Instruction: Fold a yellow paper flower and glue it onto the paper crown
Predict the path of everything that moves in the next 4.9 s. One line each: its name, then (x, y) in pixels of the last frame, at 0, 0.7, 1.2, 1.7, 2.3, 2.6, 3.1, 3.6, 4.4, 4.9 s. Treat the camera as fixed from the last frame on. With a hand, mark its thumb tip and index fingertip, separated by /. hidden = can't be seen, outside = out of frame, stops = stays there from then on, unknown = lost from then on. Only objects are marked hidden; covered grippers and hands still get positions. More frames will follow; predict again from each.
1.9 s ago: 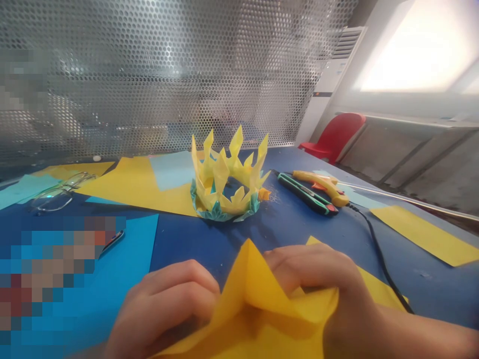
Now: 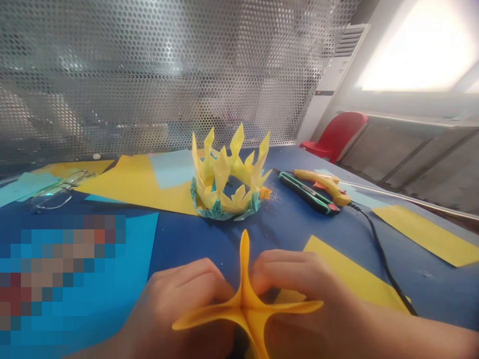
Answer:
folded yellow origami paper: (246, 304) (251, 291) (240, 282) (232, 269) (250, 275) (259, 285) (231, 276) (238, 278) (237, 286) (236, 270)
left hand: (220, 304)/(223, 325) (235, 300)/(242, 310) (234, 283)/(222, 297) (241, 299)/(227, 266) (224, 277)/(230, 275) (228, 287)/(236, 298) (226, 280)/(234, 270) (230, 276)/(238, 281) (229, 275)/(237, 281) (229, 269)/(235, 285)
right hand: (253, 309)/(264, 322) (245, 313)/(270, 319) (246, 290)/(250, 289) (241, 273)/(247, 263) (227, 292)/(236, 294) (230, 301)/(230, 271) (240, 274)/(233, 274) (241, 275)/(243, 282) (239, 274)/(245, 283) (241, 260)/(247, 278)

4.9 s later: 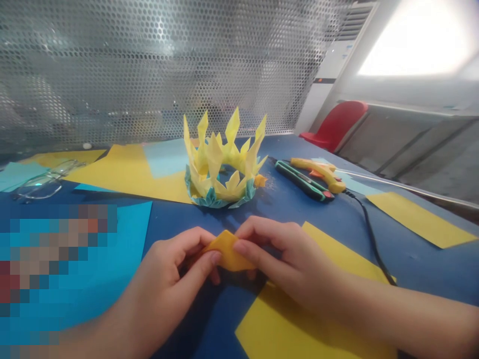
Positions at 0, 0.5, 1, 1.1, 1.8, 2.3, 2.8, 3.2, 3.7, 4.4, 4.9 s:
folded yellow origami paper: (228, 252) (227, 272) (243, 284) (245, 285) (234, 247) (222, 241) (212, 255) (213, 247) (207, 257) (212, 244) (221, 254)
left hand: (220, 252)/(226, 267) (225, 268)/(221, 298) (227, 272)/(224, 310) (223, 275)/(219, 315) (219, 250)/(232, 256) (225, 239)/(228, 257) (210, 229)/(212, 258) (221, 243)/(216, 253) (205, 225)/(210, 251) (216, 227)/(214, 238) (223, 253)/(228, 268)
right hand: (232, 243)/(238, 260) (230, 268)/(236, 280) (240, 264)/(249, 289) (243, 262)/(247, 285) (242, 241)/(227, 244) (240, 249)/(225, 224) (238, 260)/(217, 243) (239, 260)/(218, 243) (235, 264)/(216, 246) (231, 260)/(220, 239) (231, 273)/(241, 273)

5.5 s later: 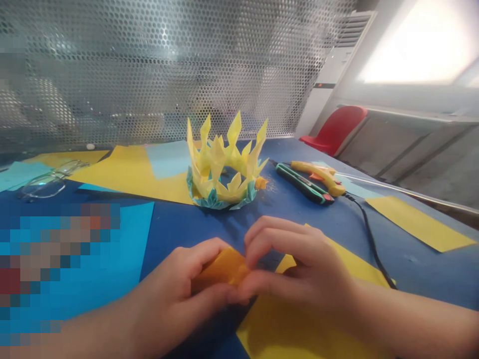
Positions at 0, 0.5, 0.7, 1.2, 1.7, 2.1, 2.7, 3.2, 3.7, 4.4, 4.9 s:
folded yellow origami paper: (225, 270) (220, 257) (221, 255) (221, 258) (222, 262) (219, 257) (220, 258) (224, 263) (223, 262) (226, 245) (233, 246)
left hand: (249, 285)/(236, 288) (242, 265)/(233, 272) (237, 257)/(233, 268) (235, 267)/(229, 268) (232, 271)/(230, 280) (235, 266)/(230, 284) (242, 268)/(228, 290) (239, 274)/(227, 296) (235, 269)/(222, 292) (228, 257)/(226, 246) (237, 268)/(222, 273)
right hand: (231, 289)/(252, 277) (233, 252)/(239, 265) (232, 254)/(237, 259) (231, 257)/(229, 248) (232, 254)/(234, 264) (229, 262)/(236, 276) (231, 258)/(237, 270) (236, 251)/(245, 271) (229, 258)/(231, 263) (226, 264)/(241, 257) (245, 255)/(249, 244)

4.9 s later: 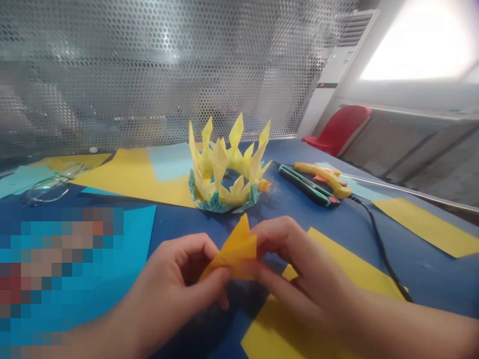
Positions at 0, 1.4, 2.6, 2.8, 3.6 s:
folded yellow origami paper: (237, 253) (235, 267) (239, 279) (239, 276) (242, 274)
left hand: (241, 277)/(225, 282) (233, 263)/(226, 264) (229, 261)/(221, 278) (229, 260)/(222, 273) (231, 264)/(229, 278)
right hand: (249, 263)/(254, 252) (244, 269)/(236, 273) (253, 265)/(236, 269) (251, 258)/(235, 263) (252, 259)/(237, 263)

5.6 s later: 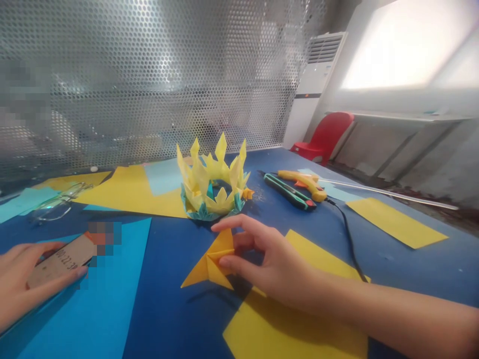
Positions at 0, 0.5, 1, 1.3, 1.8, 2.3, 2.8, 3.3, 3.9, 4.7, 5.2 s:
folded yellow origami paper: (213, 263) (213, 263) (213, 269) (226, 254) (220, 256) (223, 268) (212, 234) (216, 244) (217, 249) (216, 254) (216, 256)
right hand: (221, 257)/(213, 234) (220, 258)/(213, 235) (219, 264)/(208, 228) (224, 248)/(210, 219) (224, 248)/(209, 214) (227, 247)/(224, 261) (223, 245)/(230, 236) (226, 236)/(234, 245) (225, 245)/(234, 256) (221, 249)/(218, 242) (219, 251)/(231, 264)

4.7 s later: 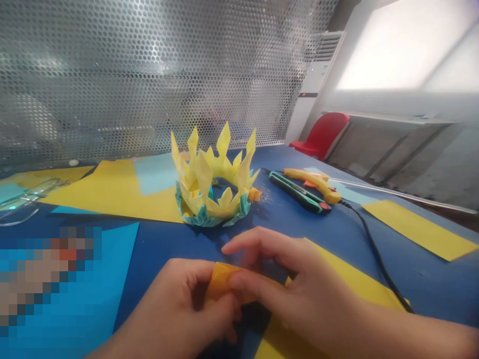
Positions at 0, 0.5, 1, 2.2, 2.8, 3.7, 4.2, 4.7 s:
folded yellow origami paper: (224, 283) (225, 289) (232, 280) (220, 272) (219, 261) (221, 265) (223, 259) (219, 263)
left hand: (247, 298)/(246, 321) (255, 301)/(235, 338) (239, 266)/(242, 302) (244, 277)/(227, 286) (237, 265)/(230, 273) (233, 253)/(228, 287) (221, 246)/(220, 249) (213, 268)/(220, 256)
right hand: (231, 276)/(227, 267) (229, 281)/(249, 304) (232, 250)/(231, 269) (223, 271)/(239, 279) (222, 269)/(232, 258) (216, 269)/(235, 269) (217, 268)/(232, 257) (215, 301)/(246, 280)

